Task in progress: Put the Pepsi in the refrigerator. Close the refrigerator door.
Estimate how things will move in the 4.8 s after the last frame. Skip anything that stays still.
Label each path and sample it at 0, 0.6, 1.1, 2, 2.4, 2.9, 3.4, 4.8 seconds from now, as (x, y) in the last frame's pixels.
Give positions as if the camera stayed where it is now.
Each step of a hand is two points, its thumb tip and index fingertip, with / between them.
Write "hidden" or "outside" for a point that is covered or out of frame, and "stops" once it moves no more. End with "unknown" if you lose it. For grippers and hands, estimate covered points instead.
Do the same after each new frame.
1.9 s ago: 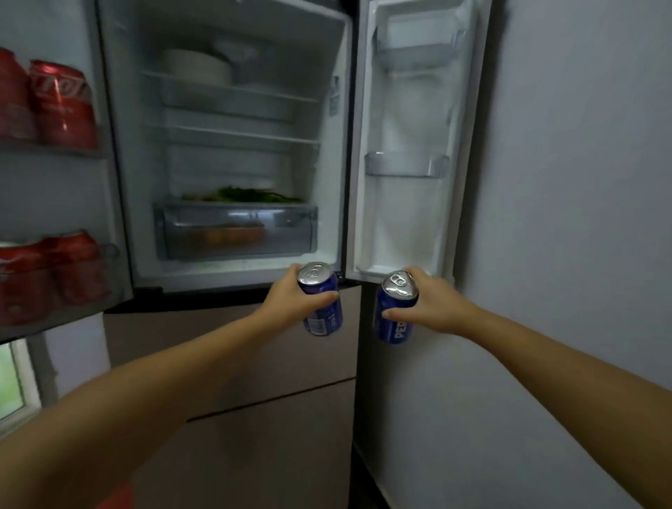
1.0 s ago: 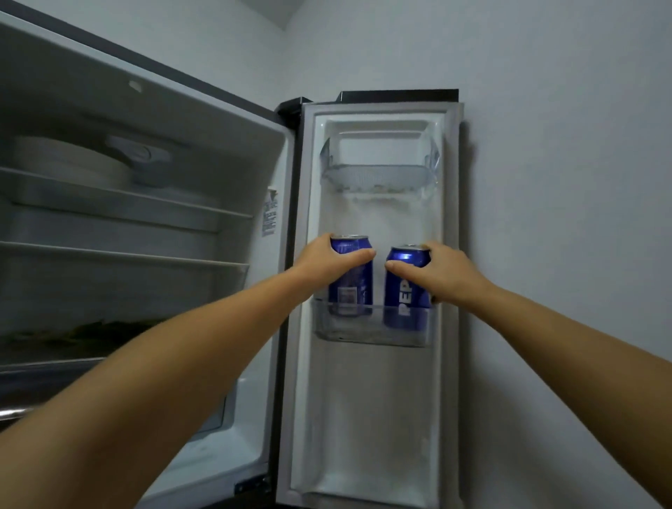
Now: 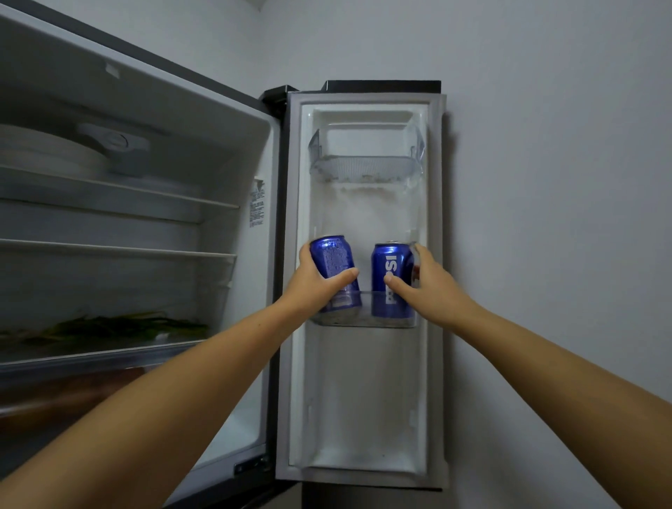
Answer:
blue Pepsi can: (336, 273) (317, 275) (317, 275) (317, 275) (317, 275) (317, 275) (317, 275) hidden
refrigerator door with two clear shelves: (364, 285) (364, 285) (364, 285) (364, 285) (364, 285) (364, 285) (364, 285) (346, 303)
left hand: (356, 271)/(323, 241) (314, 297)/(280, 271) unknown
right hand: (385, 274)/(402, 249) (343, 306)/(347, 281) outside unknown

